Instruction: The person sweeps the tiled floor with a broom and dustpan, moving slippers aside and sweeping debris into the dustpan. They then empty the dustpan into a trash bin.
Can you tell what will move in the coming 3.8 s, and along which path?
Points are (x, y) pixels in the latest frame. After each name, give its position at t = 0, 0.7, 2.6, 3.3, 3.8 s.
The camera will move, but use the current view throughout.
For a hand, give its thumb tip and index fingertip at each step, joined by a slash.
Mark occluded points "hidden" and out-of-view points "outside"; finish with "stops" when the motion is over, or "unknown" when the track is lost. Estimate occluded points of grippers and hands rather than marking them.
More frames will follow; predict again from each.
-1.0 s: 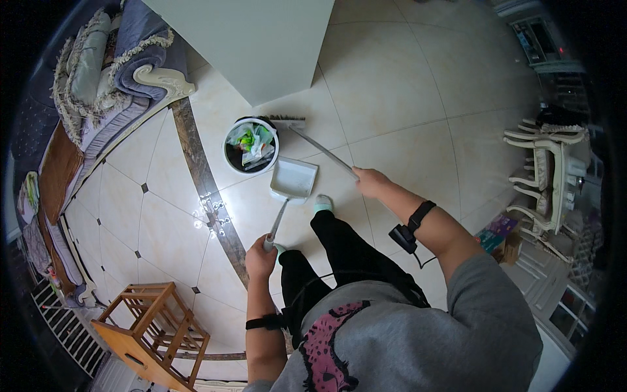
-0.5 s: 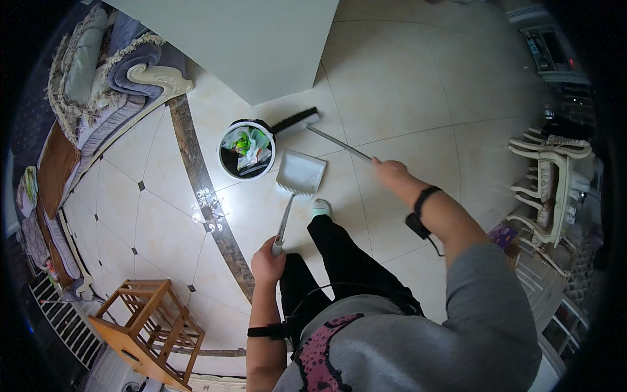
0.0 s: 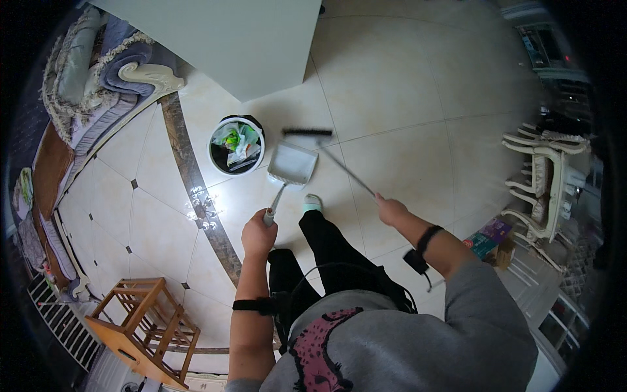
broom with metal handle: (338, 163) (339, 189) (314, 245) (269, 282) (254, 353)
white long-handled dustpan: (292, 167) (286, 180) (221, 183) (187, 337) (257, 353)
left hand: (272, 224)/(269, 211) (280, 232)/(276, 218) (255, 307)/(263, 313) (257, 371)/(245, 367) (280, 350)/(263, 349)
right hand: (381, 203)/(380, 191) (393, 233)/(391, 220) (362, 278)/(362, 272) (303, 285)/(301, 281) (262, 353)/(271, 351)

